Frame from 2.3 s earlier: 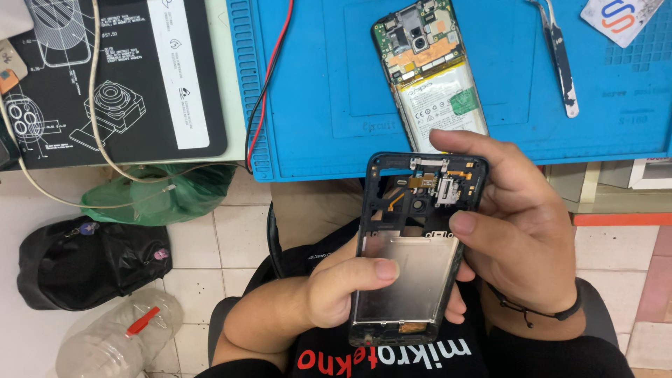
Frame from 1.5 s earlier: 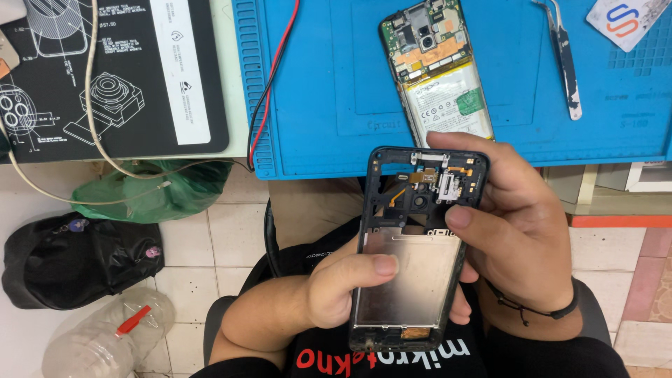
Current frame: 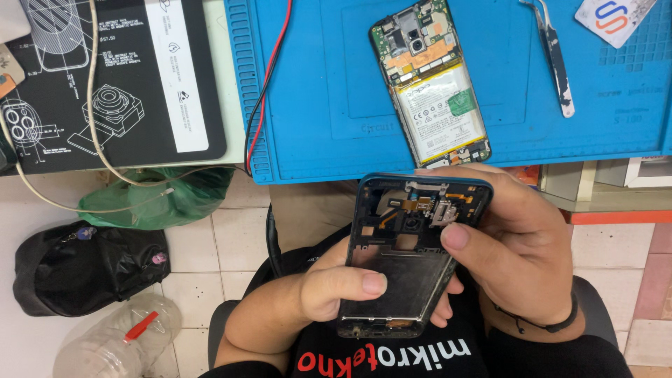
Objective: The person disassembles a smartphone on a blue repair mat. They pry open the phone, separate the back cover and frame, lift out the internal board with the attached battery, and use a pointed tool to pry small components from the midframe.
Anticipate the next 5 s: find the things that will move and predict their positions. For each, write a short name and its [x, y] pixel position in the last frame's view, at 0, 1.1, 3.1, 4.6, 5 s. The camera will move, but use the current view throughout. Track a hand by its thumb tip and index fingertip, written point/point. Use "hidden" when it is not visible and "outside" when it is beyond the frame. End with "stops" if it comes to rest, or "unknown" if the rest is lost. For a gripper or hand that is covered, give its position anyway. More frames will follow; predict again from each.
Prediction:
black phone midframe with metal plate: [412, 257] [291, 199] [329, 119] stops
silver precision screwdriver: hidden hidden outside outside [599, 8]
left hand: [375, 283]/[441, 258] [269, 215]/[348, 190] outside unknown
right hand: [449, 231]/[438, 178] [411, 142]/[483, 53] outside outside [617, 39]/[623, 28]

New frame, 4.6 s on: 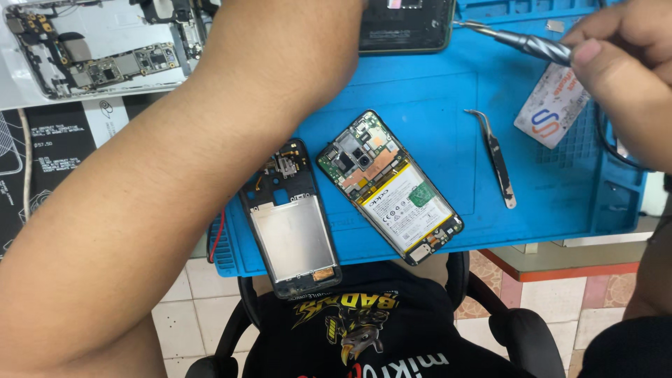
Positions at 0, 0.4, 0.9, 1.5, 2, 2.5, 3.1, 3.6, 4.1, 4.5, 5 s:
black phone midframe with metal plate: [290, 220] [290, 220] [290, 220] [290, 220] [289, 228] [288, 230] [291, 231] [283, 228] [294, 215] [289, 216] [354, 193]
phone body with board and battery: [390, 189] [390, 189] [390, 189] [390, 189] [389, 191] [407, 180] [92, 29] [73, 62] stops
silver precision screwdriver: [538, 46] [530, 121] [537, 114] [537, 114] [537, 114] [537, 114] [537, 114] [537, 114] [537, 114] [537, 114] [593, 119]
curved black tweezers: [497, 158] [497, 158] [489, 145] [671, 46] outside stops
right hand: [580, 54]/[565, 52] [548, 145]/[552, 139] [482, 171]/[501, 153] [667, 90]/outside [406, 239]/[446, 175] [403, 221]/[426, 160] [104, 67]/[118, 19] [169, 119]/[169, 57] [629, 116]/[633, 111] [568, 140]/[590, 123] [618, 155]/[622, 136]

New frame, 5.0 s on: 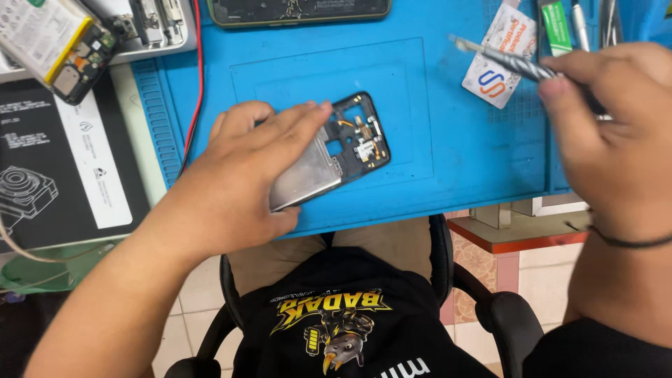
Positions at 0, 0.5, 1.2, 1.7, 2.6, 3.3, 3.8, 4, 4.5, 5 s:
black phone midframe with metal plate: [315, 158] [329, 139] [331, 141] [330, 141] [344, 145] [345, 140] [323, 144] stops
silver precision screwdriver: [530, 69] [491, 123] [453, 115] [447, 114] [446, 106] [427, 102] [391, 110] [391, 110] [396, 112] [387, 114]
left hand: [289, 215]/[326, 112] [351, 199]/[360, 119] [345, 193]/[346, 89] [344, 192]/[344, 89] [355, 193]/[349, 93] [355, 190]/[352, 91] [342, 196]/[343, 94] stops
right hand: [561, 107]/[562, 88] [505, 140]/[524, 108] [467, 134]/[474, 109] [462, 131]/[471, 107] [444, 124]/[485, 126] [434, 97]/[479, 98] [407, 126]/[425, 104] [411, 121]/[424, 106] [418, 123]/[406, 94] [405, 130]/[415, 102]

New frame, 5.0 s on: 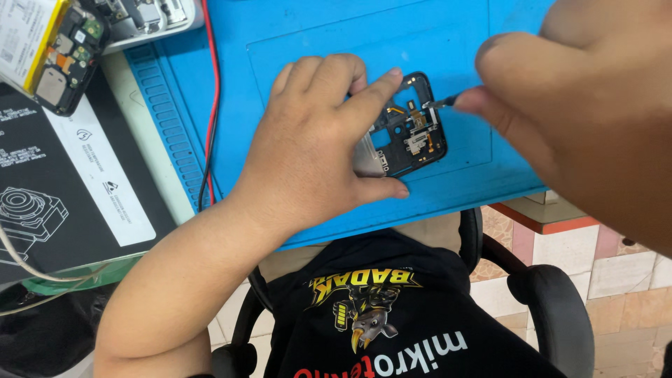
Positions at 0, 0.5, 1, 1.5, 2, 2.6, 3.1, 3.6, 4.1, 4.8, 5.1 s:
silver precision screwdriver: [452, 102] [503, 89] [536, 95] [537, 93] [513, 94] [535, 99] [544, 109] [538, 122] [525, 123] [514, 125] [516, 124]
left hand: [396, 200]/[402, 80] [400, 204]/[398, 81] [390, 153]/[394, 82] [393, 135]/[391, 82] [394, 133]/[392, 82] [400, 126]/[393, 88] [407, 182]/[407, 79] [403, 182]/[409, 82] [403, 182]/[407, 81] stops
right hand: [477, 122]/[493, 87] [542, 112]/[538, 94] [548, 105]/[568, 78] [553, 97]/[573, 74] [530, 84]/[542, 72] [581, 81]/[580, 96] [560, 109]/[572, 102] [532, 142]/[559, 106] [534, 145]/[549, 117] [524, 144]/[540, 122] [528, 147]/[544, 120]

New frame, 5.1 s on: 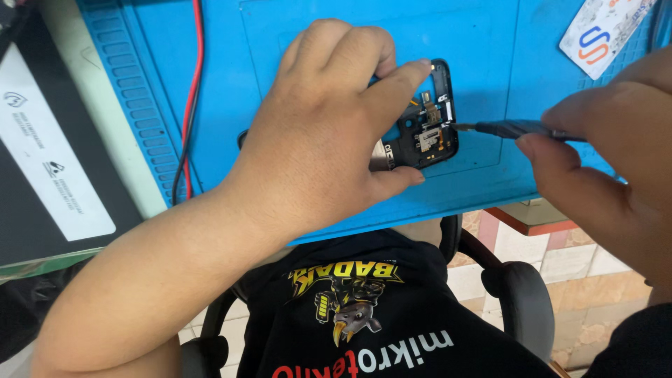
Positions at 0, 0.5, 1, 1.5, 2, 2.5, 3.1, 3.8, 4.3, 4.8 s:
black phone midframe with metal plate: [391, 134] [390, 134] [391, 135] [391, 133] [391, 133] [391, 132] [417, 149] [409, 135] [424, 129] [417, 110]
silver precision screwdriver: [525, 129] [526, 134] [520, 138] [519, 133] [536, 134] [549, 125] [527, 127] [546, 104] [547, 100] [538, 110]
left hand: [405, 179]/[426, 72] [406, 177]/[423, 69] [406, 177]/[422, 72] [405, 177]/[424, 71] [404, 178]/[423, 71] [409, 183]/[430, 77] [435, 137]/[437, 115] [404, 111]/[428, 75] [410, 121]/[441, 76] [428, 107]/[443, 85]
right hand: [533, 154]/[555, 128] [526, 169]/[577, 167] [542, 166]/[550, 148] [544, 158]/[545, 128] [530, 170]/[539, 109] [556, 150]/[564, 117] [547, 122]/[551, 113] [570, 110]/[576, 105] [567, 121]/[571, 114] [557, 125]/[566, 124]

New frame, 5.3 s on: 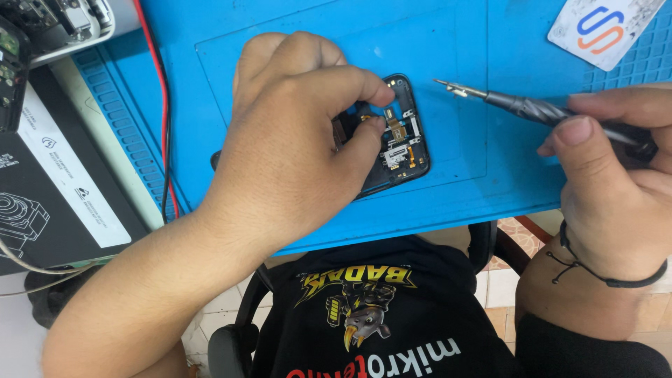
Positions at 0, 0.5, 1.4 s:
black phone midframe with metal plate: [362, 142] [355, 142] [349, 155]
silver precision screwdriver: [541, 111] [540, 109] [493, 87]
left hand: [377, 124]/[383, 105] [369, 180]/[375, 71] [355, 212]/[351, 96]
right hand: [568, 135]/[580, 127] [559, 131]/[578, 125] [471, 161]/[482, 129]

